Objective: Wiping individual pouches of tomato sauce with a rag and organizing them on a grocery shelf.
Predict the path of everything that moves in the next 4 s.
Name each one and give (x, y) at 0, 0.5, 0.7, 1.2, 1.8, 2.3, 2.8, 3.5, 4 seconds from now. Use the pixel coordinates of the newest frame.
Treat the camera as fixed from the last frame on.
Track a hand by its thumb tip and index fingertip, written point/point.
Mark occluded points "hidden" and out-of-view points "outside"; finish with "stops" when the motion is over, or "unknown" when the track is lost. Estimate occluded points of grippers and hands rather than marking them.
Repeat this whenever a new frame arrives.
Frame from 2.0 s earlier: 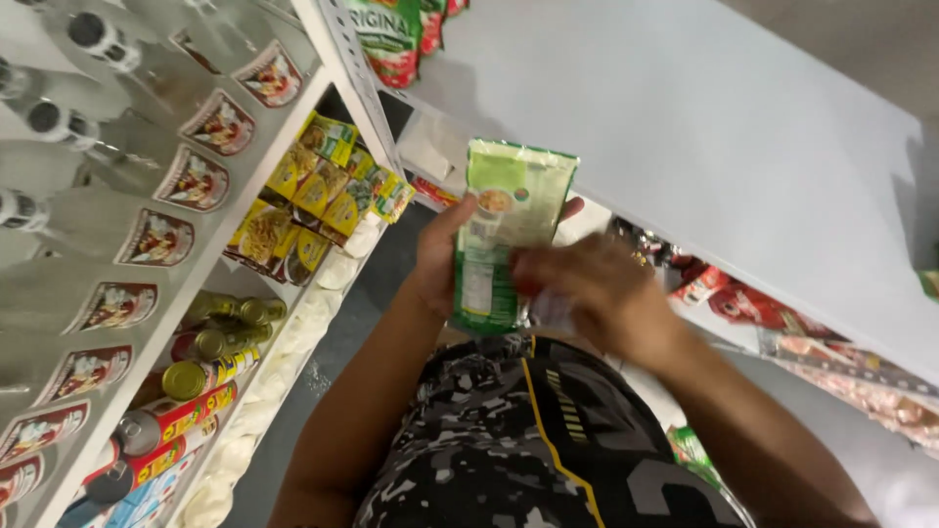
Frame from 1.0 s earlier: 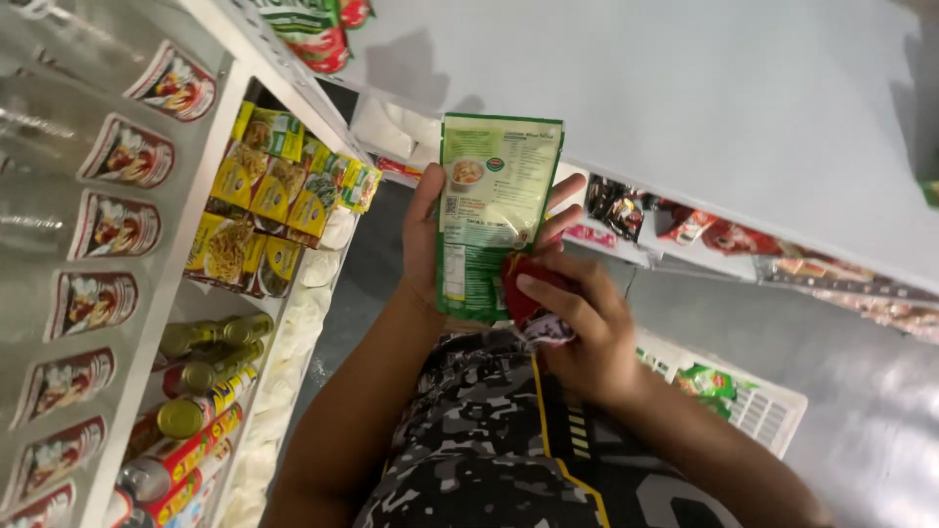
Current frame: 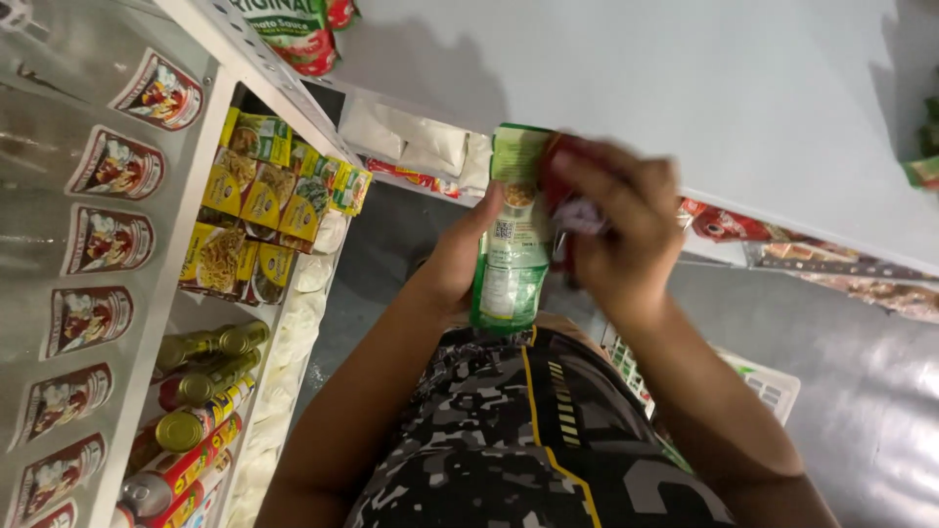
green tomato sauce pouch: (516, 229) (504, 199) (486, 179) (493, 160) (491, 151) (497, 152) (514, 171) (623, 207) (727, 360)
red patterned rag: (569, 195) (503, 256) (542, 298) (572, 273) (584, 297) (596, 285) (573, 337) (578, 366) (578, 450)
left hand: (484, 186)/(544, 192) (457, 149)/(512, 162) (433, 126)/(500, 108) (447, 150)/(488, 91) (457, 166)/(485, 91) (467, 171)/(498, 92) (476, 162)/(541, 109) (606, 184)/(661, 169) (740, 326)/(771, 339)
right hand: (565, 193)/(545, 173) (512, 252)/(481, 232) (537, 305)/(520, 282) (558, 282)/(578, 254) (592, 259)/(576, 243) (593, 246)/(575, 240) (551, 280)/(556, 289) (622, 296)/(612, 308) (664, 434)/(631, 424)

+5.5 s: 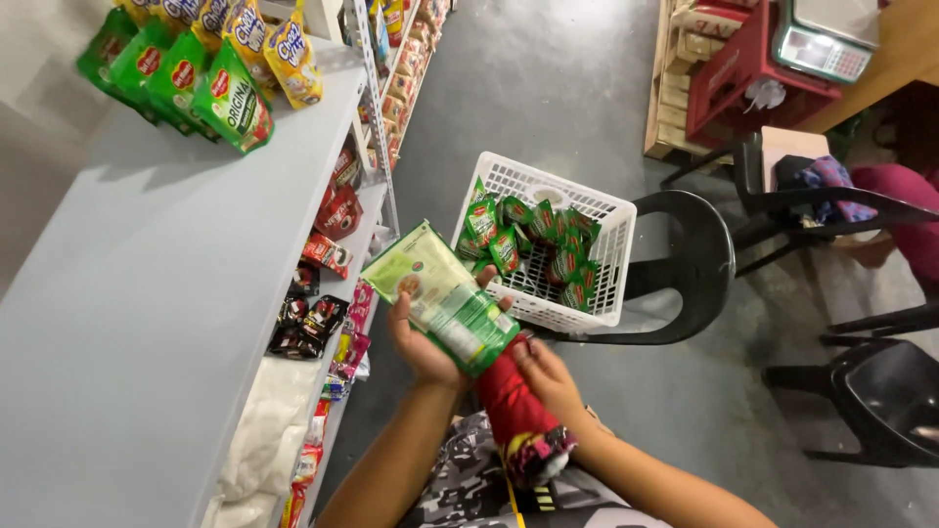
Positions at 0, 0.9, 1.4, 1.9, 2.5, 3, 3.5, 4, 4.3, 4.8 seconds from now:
green tomato sauce pouch: (440, 299) (399, 315) (406, 319) (386, 332) (428, 376) (356, 415) (260, 481) outside outside outside
red patterned rag: (521, 412) (496, 398) (503, 393) (516, 418) (429, 351) (351, 383) (245, 483) outside outside outside
left hand: (406, 297)/(424, 264) (355, 313)/(382, 272) (363, 314)/(388, 278) (353, 326)/(367, 280) (378, 355)/(433, 334) (280, 413)/(337, 367) (182, 506)/(218, 435) outside outside outside
right hand: (528, 352)/(519, 343) (483, 346)/(484, 338) (496, 346)/(488, 343) (495, 365)/(482, 365) (435, 363)/(427, 321) (358, 393)/(327, 373) (254, 481)/(224, 484) outside outside outside

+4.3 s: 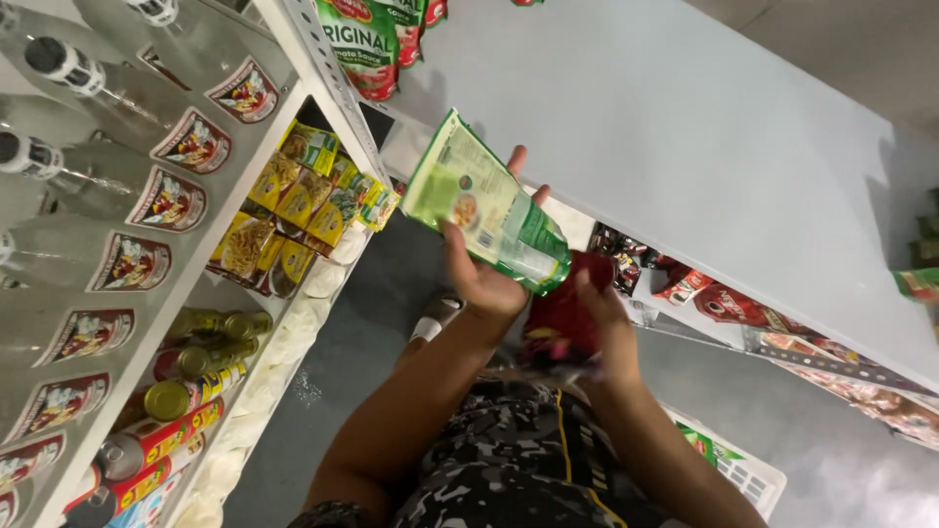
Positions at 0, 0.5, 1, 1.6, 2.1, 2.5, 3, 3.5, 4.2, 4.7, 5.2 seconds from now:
green tomato sauce pouch: (484, 210) (515, 109) (538, 45) (513, 22) outside outside (486, 6) (492, 19) hidden hidden hidden
red patterned rag: (565, 314) (580, 220) (561, 151) (537, 138) (569, 96) (563, 87) (556, 82) (599, 134) (710, 456) outside outside
left hand: (447, 221)/(450, 157) (572, 162)/(526, 91) (590, 60)/(523, 15) (545, 65)/(472, 0) (531, 61)/outside (529, 48)/outside (518, 46)/outside (514, 62)/(473, 9) (716, 458)/(731, 454) outside outside
right hand: (575, 270)/(572, 275) (581, 188)/(598, 146) (550, 120)/(580, 85) (527, 101)/(551, 78) (546, 36)/(558, 13) (546, 10)/outside (539, 6)/outside (571, 119)/(618, 98) (703, 443)/(742, 451) outside outside

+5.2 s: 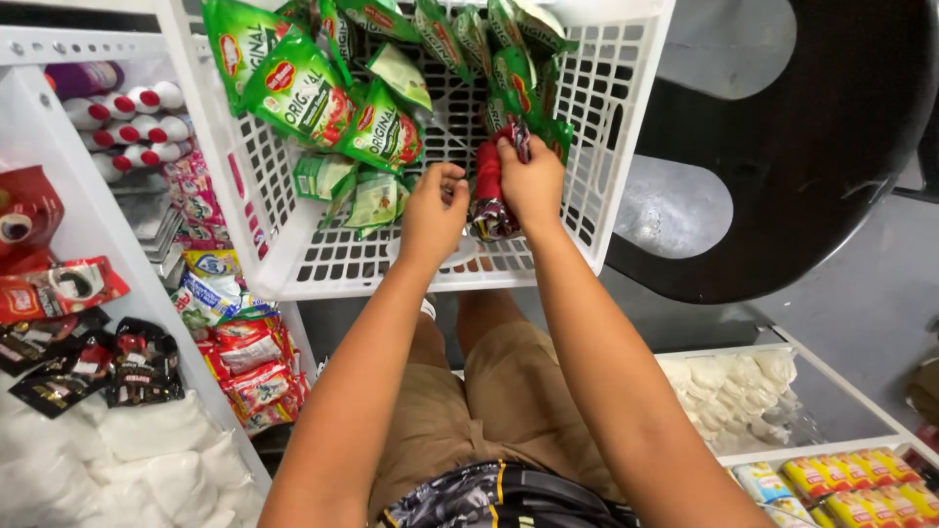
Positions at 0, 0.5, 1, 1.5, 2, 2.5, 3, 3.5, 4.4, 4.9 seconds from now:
red patterned rag: (496, 183) (549, 392) outside outside outside outside outside outside outside outside
green tomato sauce pouch: (549, 141) (494, 300) outside outside outside outside outside outside outside outside
left hand: (465, 186)/(461, 178) (438, 240)/(457, 207) outside outside outside outside outside outside outside outside
right hand: (498, 143)/(510, 150) (515, 362)/(524, 342) outside outside outside outside outside outside outside outside

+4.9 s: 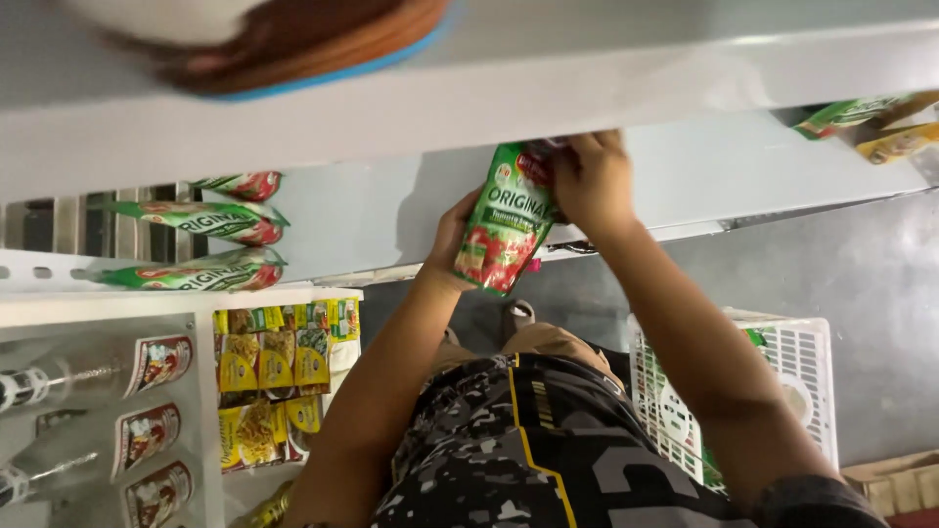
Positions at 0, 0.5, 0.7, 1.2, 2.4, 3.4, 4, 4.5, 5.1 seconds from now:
red patterned rag: (549, 155) (509, 144) (490, 209) (535, 190) (487, 150) (623, 188) (685, 349) (696, 344) (746, 344)
green tomato sauce pouch: (509, 214) (487, 201) (481, 189) (486, 194) (472, 204) (574, 266) (668, 346) (661, 344) (666, 375)
left hand: (490, 185)/(520, 196) (466, 180)/(494, 182) (447, 172)/(481, 171) (436, 166)/(491, 168) (416, 174)/(483, 178) (529, 207)/(583, 232) (655, 293)/(685, 326) (652, 279)/(694, 321) (653, 298)/(697, 338)
right hand: (556, 169)/(550, 152) (531, 173)/(516, 148) (516, 211)/(492, 192) (539, 185)/(527, 164) (506, 159)/(486, 139) (615, 203)/(619, 192) (672, 385)/(695, 344) (690, 336)/(707, 352) (745, 325)/(752, 344)

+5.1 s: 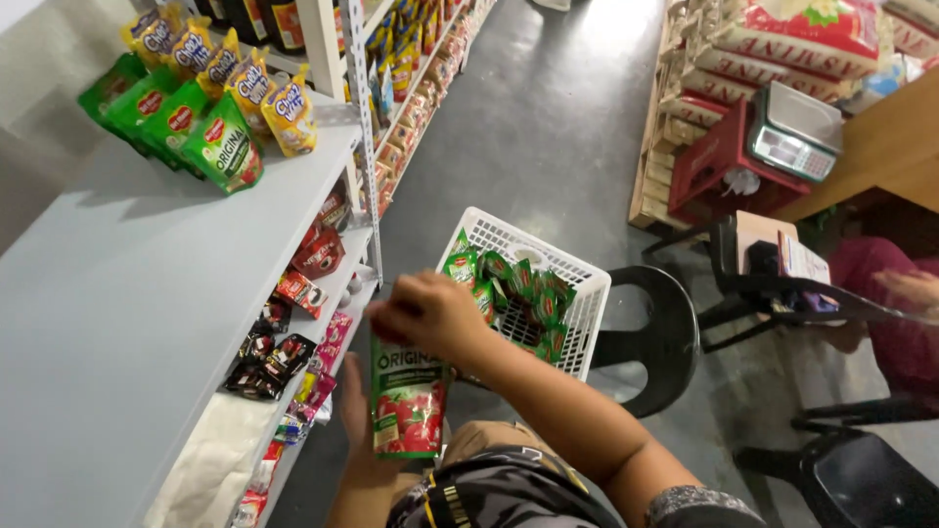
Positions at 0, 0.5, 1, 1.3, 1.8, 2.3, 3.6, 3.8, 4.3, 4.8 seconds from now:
red patterned rag: (393, 318) (411, 348) (401, 372) (404, 375) (379, 406) (345, 451) (401, 403) (399, 429) (417, 388) (427, 383)
green tomato sauce pouch: (409, 381) (428, 408) (423, 433) (423, 453) (416, 444) (388, 437) (417, 450) stops
left hand: (335, 359)/(387, 340) (356, 382)/(407, 372) (354, 404)/(422, 394) (356, 423)/(421, 418) (348, 417)/(414, 406) (319, 415)/(373, 408) (354, 403)/(419, 419) (347, 412)/(412, 419) (349, 419)/(414, 423) (351, 409)/(426, 404)
right hand: (373, 314)/(398, 311) (396, 336)/(423, 342) (391, 360)/(413, 366) (398, 354)/(420, 371) (379, 379)/(406, 401) (337, 423)/(371, 435) (392, 376)/(419, 381) (388, 401)/(414, 403) (407, 367)/(428, 376) (410, 368)/(429, 363)

